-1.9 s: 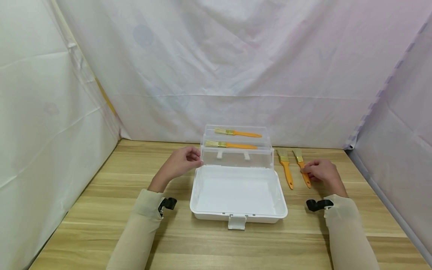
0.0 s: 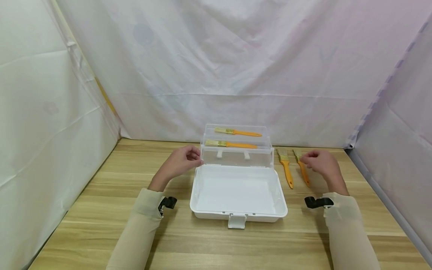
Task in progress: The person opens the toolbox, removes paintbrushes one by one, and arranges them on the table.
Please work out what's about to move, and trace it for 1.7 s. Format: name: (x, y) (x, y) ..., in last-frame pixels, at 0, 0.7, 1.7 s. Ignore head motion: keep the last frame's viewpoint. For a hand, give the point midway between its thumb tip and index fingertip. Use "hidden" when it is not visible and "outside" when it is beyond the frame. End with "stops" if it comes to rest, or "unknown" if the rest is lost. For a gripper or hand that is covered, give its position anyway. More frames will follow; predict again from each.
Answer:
right hand: (306, 159) (291, 154) unknown

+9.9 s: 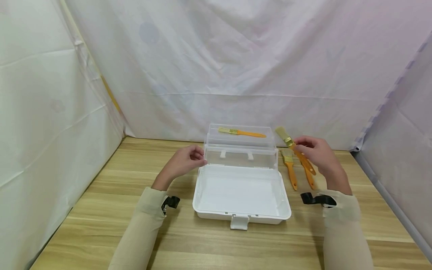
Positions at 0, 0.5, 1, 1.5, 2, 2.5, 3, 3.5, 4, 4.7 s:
orange-handled paintbrush: (296, 150) (302, 152) (311, 156) (317, 162) (321, 166) stops
right hand: (295, 144) (304, 146) (314, 150) (321, 156) (325, 160) (328, 164) stops

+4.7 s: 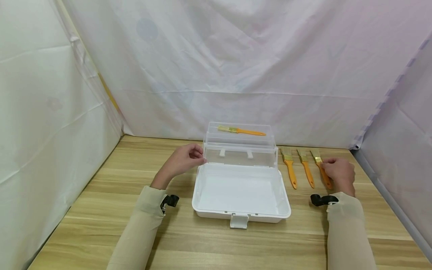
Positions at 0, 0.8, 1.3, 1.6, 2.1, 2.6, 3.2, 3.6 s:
right hand: (328, 166) (329, 166) (332, 164) (332, 160) (329, 149) (316, 142) (298, 138) (283, 141)

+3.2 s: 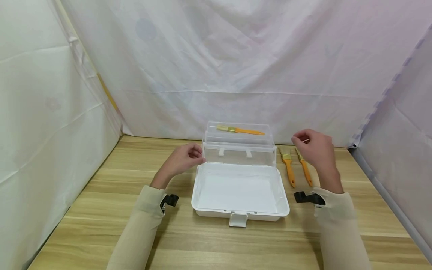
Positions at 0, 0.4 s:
right hand: (297, 137) (282, 140)

